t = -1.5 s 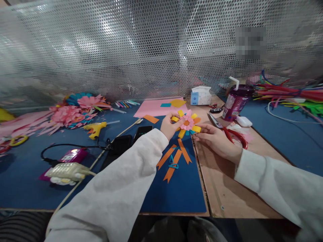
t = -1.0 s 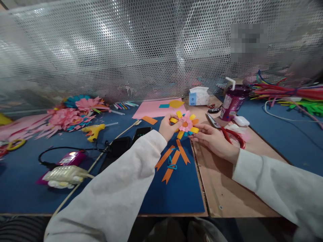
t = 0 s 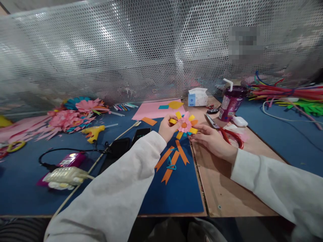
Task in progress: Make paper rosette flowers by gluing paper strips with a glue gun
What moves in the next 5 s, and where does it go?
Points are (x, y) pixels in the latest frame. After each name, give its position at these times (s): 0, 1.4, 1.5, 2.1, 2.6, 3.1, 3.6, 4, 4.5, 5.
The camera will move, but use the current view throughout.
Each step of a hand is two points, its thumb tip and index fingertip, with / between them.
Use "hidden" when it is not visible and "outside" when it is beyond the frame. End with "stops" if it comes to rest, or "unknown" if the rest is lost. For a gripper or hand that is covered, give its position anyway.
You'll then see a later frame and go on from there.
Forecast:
pink and yellow paper rosette: (184, 125) (185, 124) (186, 123) (182, 133) (180, 135) (178, 140) stops
left hand: (183, 122)/(177, 121) (185, 122)/(177, 121) (185, 121)/(178, 119) (164, 130)/(172, 132) unknown
right hand: (193, 136)/(193, 127) (194, 131)/(194, 127) (196, 128)/(196, 125) (198, 140)/(192, 137) (200, 143)/(191, 143) (201, 147)/(194, 141) (201, 147)/(189, 144) (203, 147)/(191, 145) (199, 147)/(191, 149) (201, 144)/(190, 144)

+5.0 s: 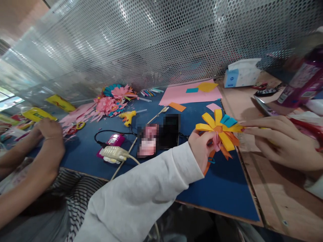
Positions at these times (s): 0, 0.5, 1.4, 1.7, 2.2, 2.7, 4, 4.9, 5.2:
pink and yellow paper rosette: (219, 130) (226, 133) (231, 136) stops
left hand: (218, 133)/(213, 135) (228, 137)/(224, 138) (232, 139)/(221, 129) (230, 139)/(220, 129) (232, 140)/(221, 129) (231, 139)/(221, 129) (236, 141)/(223, 130) (233, 140)/(221, 128) (234, 140)/(222, 129)
right hand: (254, 136)/(240, 134) (249, 128)/(239, 121) (245, 135)/(237, 130) (241, 135)/(236, 133) (245, 135)/(235, 133) (243, 135)/(241, 136) (245, 135)/(242, 136) (244, 134)/(231, 132) (244, 136)/(234, 136)

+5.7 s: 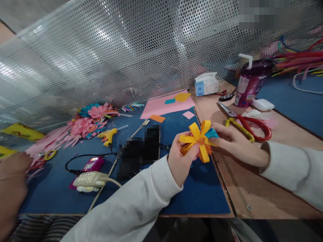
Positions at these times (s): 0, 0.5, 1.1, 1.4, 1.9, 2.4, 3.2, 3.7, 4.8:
pink and yellow paper rosette: (200, 141) (200, 141) (200, 141) (200, 141) (200, 141) (200, 141) (199, 137) (193, 132) (200, 130)
left hand: (200, 144)/(192, 136) (198, 145)/(191, 136) (198, 144)/(191, 136) (197, 144)/(193, 135) (198, 144)/(192, 135) (198, 144)/(192, 135) (197, 139)/(189, 133) (189, 135)/(183, 124) (202, 141)/(191, 130)
right hand: (207, 139)/(204, 139) (206, 139)/(207, 139) (207, 138)/(207, 140) (207, 139)/(209, 141) (207, 139)/(207, 141) (208, 139)/(206, 141) (214, 146)/(205, 147) (211, 131)/(215, 110) (208, 133)/(206, 130)

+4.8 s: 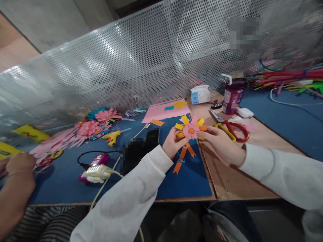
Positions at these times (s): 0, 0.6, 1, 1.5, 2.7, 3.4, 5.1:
pink and yellow paper rosette: (191, 130) (190, 132) (181, 132) (184, 133) (190, 136) (188, 135) (178, 130)
left hand: (192, 139)/(185, 131) (189, 133)/(185, 130) (177, 128)/(174, 127) (180, 131)/(170, 122) (186, 138)/(188, 132) (182, 144)/(184, 132) (182, 159)/(182, 139)
right hand: (196, 132)/(196, 131) (195, 134)/(193, 133) (197, 143)/(191, 142) (194, 154)/(188, 152) (193, 169)/(190, 157) (193, 168)/(191, 159) (183, 129)/(185, 135)

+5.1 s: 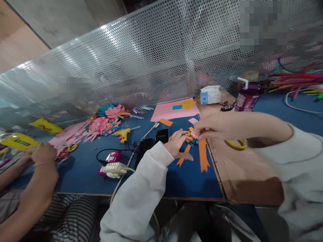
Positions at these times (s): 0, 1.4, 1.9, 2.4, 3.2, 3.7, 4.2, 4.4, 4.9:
pink and yellow paper rosette: (193, 136) (193, 135) (193, 135) (193, 135) (193, 135) (195, 133) (196, 131) (184, 125) (165, 127)
orange notched paper strip: hidden (168, 134) (174, 139) (173, 136) (172, 139) (172, 139) (172, 139) (172, 139) hidden
left hand: (193, 161)/(192, 141) (169, 126)/(170, 124) (173, 129)/(173, 128) (174, 128)/(171, 118) (181, 127)/(180, 131) (180, 125)/(180, 128) (179, 125)/(180, 127) (170, 121)/(171, 121) (170, 133)/(174, 130)
right hand: (199, 135)/(199, 141) (197, 139)/(195, 142) (225, 121)/(227, 120) (229, 131)/(223, 123) (187, 132)/(187, 134) unknown

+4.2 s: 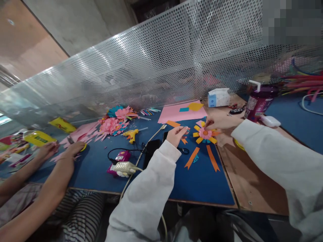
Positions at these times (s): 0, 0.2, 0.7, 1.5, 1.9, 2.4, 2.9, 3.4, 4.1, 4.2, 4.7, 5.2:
pink and yellow paper rosette: (205, 133) (195, 126) (184, 126) (185, 128) (187, 128) (192, 130) (209, 137) (201, 135) (207, 141) (207, 140) (206, 138) (207, 136)
left hand: (188, 126)/(188, 129) (180, 122)/(180, 123) (182, 134)/(185, 131) (179, 137)/(185, 135) (179, 137)/(184, 134) (177, 133)/(181, 131) (189, 135)/(190, 127) (186, 129)/(181, 128) (195, 140)/(195, 138) (195, 141)/(196, 140) (194, 141)/(196, 140) (194, 141)/(193, 141)
right hand: (204, 128)/(205, 128) (198, 124)/(199, 124) (196, 131)/(196, 132) (197, 134)/(195, 135) (196, 131)/(195, 133) (194, 131)/(196, 132) (206, 131)/(207, 131) (198, 130)/(199, 131) (202, 144)/(205, 144) (202, 144)/(206, 145) stops

